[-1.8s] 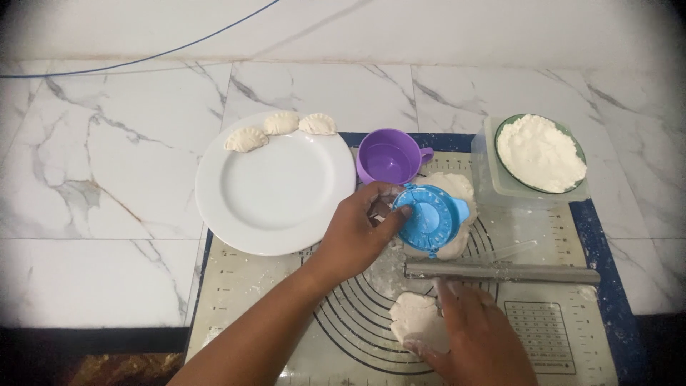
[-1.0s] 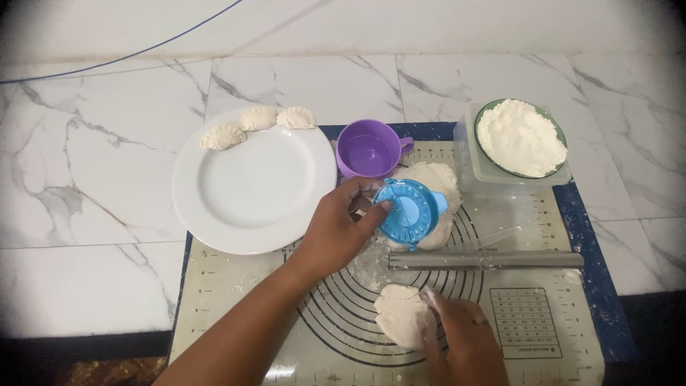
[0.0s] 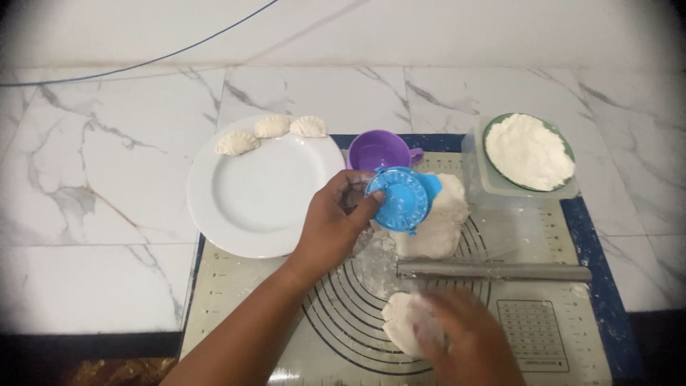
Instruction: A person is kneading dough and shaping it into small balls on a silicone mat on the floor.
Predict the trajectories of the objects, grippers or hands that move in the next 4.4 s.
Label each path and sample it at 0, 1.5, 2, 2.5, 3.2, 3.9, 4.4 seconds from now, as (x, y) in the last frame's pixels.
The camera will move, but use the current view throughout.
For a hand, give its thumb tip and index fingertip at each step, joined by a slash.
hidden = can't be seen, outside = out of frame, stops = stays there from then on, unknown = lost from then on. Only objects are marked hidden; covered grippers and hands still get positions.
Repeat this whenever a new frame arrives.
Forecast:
blue dumpling mold: (400, 199) (406, 205) (407, 206) (408, 207) (402, 204) (394, 202) (386, 192)
palm-sized piece of dough: (411, 323) (396, 323) (402, 325) (496, 309) (481, 248) (494, 215) (453, 200)
left hand: (379, 200)/(377, 184) (385, 206)/(382, 188) (385, 206)/(384, 189) (386, 207)/(384, 190) (383, 204)/(380, 188) (377, 199)/(369, 188) (369, 189)/(362, 178)
right hand: (420, 330)/(419, 299) (386, 339)/(386, 301) (397, 335)/(396, 324) (518, 281)/(484, 261) (506, 205)/(472, 210) (516, 162)/(500, 200) (476, 180)/(449, 173)

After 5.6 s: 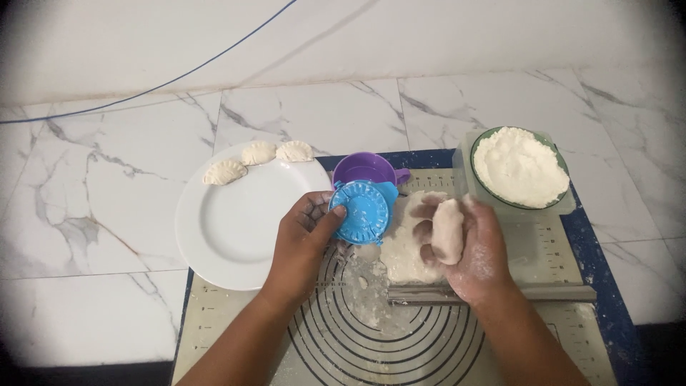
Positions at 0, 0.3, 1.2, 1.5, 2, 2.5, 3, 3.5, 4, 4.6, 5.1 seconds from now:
blue dumpling mold: (361, 212) (360, 212) (326, 191) (323, 193) (321, 194) (328, 197) (336, 199) (337, 200) (336, 199) (334, 197) (339, 202)
palm-sized piece of dough: (447, 231) (448, 239) (359, 277) (344, 284) (405, 265) (422, 264) (431, 241) (448, 249) (448, 257) (448, 257) (448, 269)
left hand: (343, 206)/(344, 200) (340, 207)/(344, 200) (310, 201)/(326, 191) (306, 207)/(322, 200) (305, 202)/(320, 194) (309, 203)/(322, 191) (310, 204)/(327, 194) (314, 203)/(331, 193) (313, 202)/(329, 193) (312, 201)/(326, 192) (317, 205)/(330, 195)
right hand: (466, 193)/(427, 191) (449, 205)/(438, 221) (352, 296)/(348, 260) (340, 304)/(334, 273) (399, 252)/(383, 246) (416, 230)/(415, 251) (441, 216)/(421, 206) (450, 209)/(444, 234) (437, 217)/(447, 245) (453, 214)/(449, 239) (442, 236)/(446, 253)

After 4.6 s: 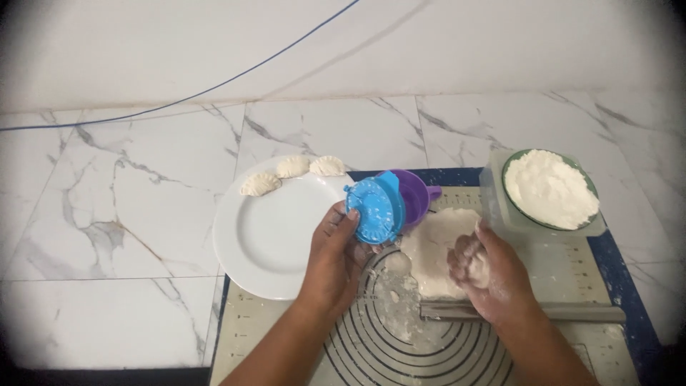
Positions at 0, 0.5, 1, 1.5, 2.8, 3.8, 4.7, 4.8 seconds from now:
palm-sized piece of dough: (478, 269) (479, 281) (471, 260) (476, 286) (465, 261) (471, 261) (480, 262) (467, 249)
right hand: (483, 228)/(479, 252) (472, 248)/(477, 265) (471, 238)/(460, 238) (466, 244)/(474, 265) (477, 221)/(460, 242) (487, 234)/(469, 229) (492, 219)/(483, 243) (478, 230)/(469, 225)

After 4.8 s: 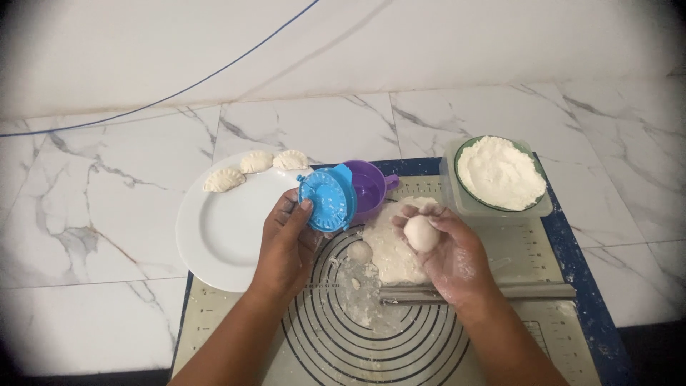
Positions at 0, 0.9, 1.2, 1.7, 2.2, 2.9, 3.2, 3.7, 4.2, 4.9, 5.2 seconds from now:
blue dumpling mold: (328, 198) (330, 200) (330, 200) (324, 199) (324, 200) (323, 201) (324, 199) (325, 198) (328, 198) (337, 205) (353, 222)
palm-sized piece of dough: (421, 233) (433, 249) (420, 238) (434, 259) (422, 251) (422, 253) (429, 256) (434, 265) (434, 243) (440, 239) (448, 259)
left hand: (308, 200)/(314, 191) (311, 201)/(319, 190) (310, 202)/(317, 192) (305, 201)/(314, 191) (306, 204)/(313, 196) (303, 204)/(311, 196) (306, 203)/(314, 195) (307, 203)/(315, 194) (308, 203)/(317, 194) (316, 204)/(325, 196) (331, 213)/(340, 205)
right hand: (430, 214)/(423, 210) (445, 205)/(429, 222) (425, 215)/(419, 204) (449, 208)/(429, 243) (429, 218)/(417, 232) (427, 216)/(415, 248) (428, 220)/(424, 251) (435, 226)/(429, 259) (433, 219)/(430, 229) (456, 200)/(438, 218) (467, 201)/(450, 247)

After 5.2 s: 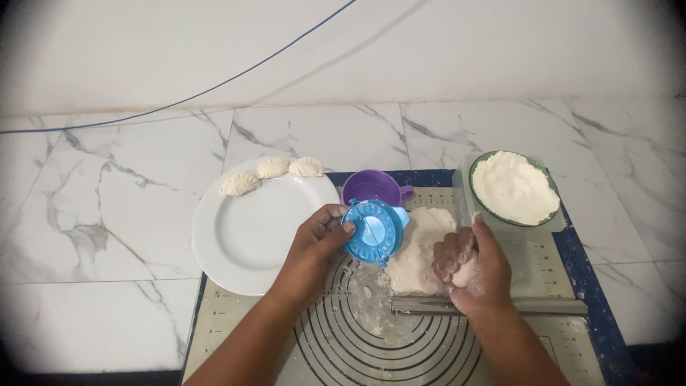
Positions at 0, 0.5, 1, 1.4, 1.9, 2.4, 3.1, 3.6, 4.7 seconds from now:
blue dumpling mold: (373, 231) (351, 199) (347, 192) (348, 196) (351, 197) (355, 199) (355, 199) (354, 199) (369, 274)
palm-sized piece of dough: (464, 270) (373, 290) (394, 267) (443, 259) (381, 294) (381, 297) (379, 295) (439, 253) (440, 249)
left hand: (353, 221)/(359, 213) (328, 213)/(334, 198) (324, 209)/(333, 197) (324, 209)/(333, 199) (327, 211)/(334, 200) (329, 213)/(335, 201) (330, 212)/(337, 201) (330, 209)/(337, 197) (351, 250)/(362, 247)
right hand: (484, 213)/(468, 258) (373, 309)/(368, 280) (393, 284)/(391, 257) (457, 226)/(437, 245) (371, 315)/(367, 285) (377, 304)/(371, 284) (378, 304)/(373, 285) (443, 230)/(434, 241) (446, 226)/(433, 222)

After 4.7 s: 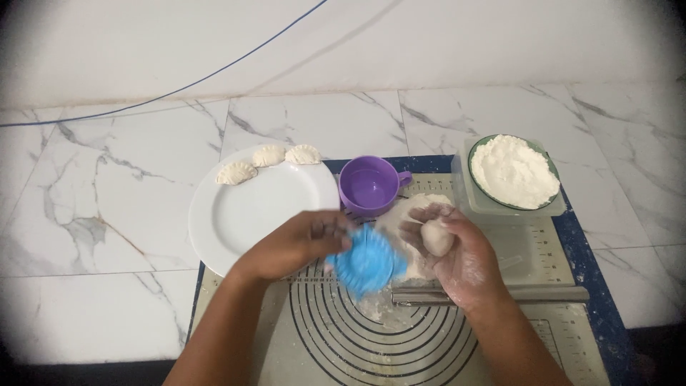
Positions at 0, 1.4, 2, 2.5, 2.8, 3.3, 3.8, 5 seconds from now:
blue dumpling mold: (366, 262) (329, 334) stops
palm-sized piece of dough: (436, 236) (452, 263) (437, 245) (445, 244) (424, 222) (422, 242) (427, 247) (430, 244)
left hand: (346, 237)/(358, 235) (365, 252)/(375, 234) (361, 244)/(373, 231) (364, 242)/(370, 236) (363, 241)/(370, 233) (360, 230)/(365, 228) (361, 234)/(365, 231) (364, 229)/(371, 226)
right hand: (443, 212)/(430, 208) (458, 217)/(457, 254) (444, 223)/(428, 225) (447, 187)/(449, 232) (436, 204)/(414, 196) (425, 196)/(417, 229) (424, 198)/(423, 237) (432, 198)/(422, 237)

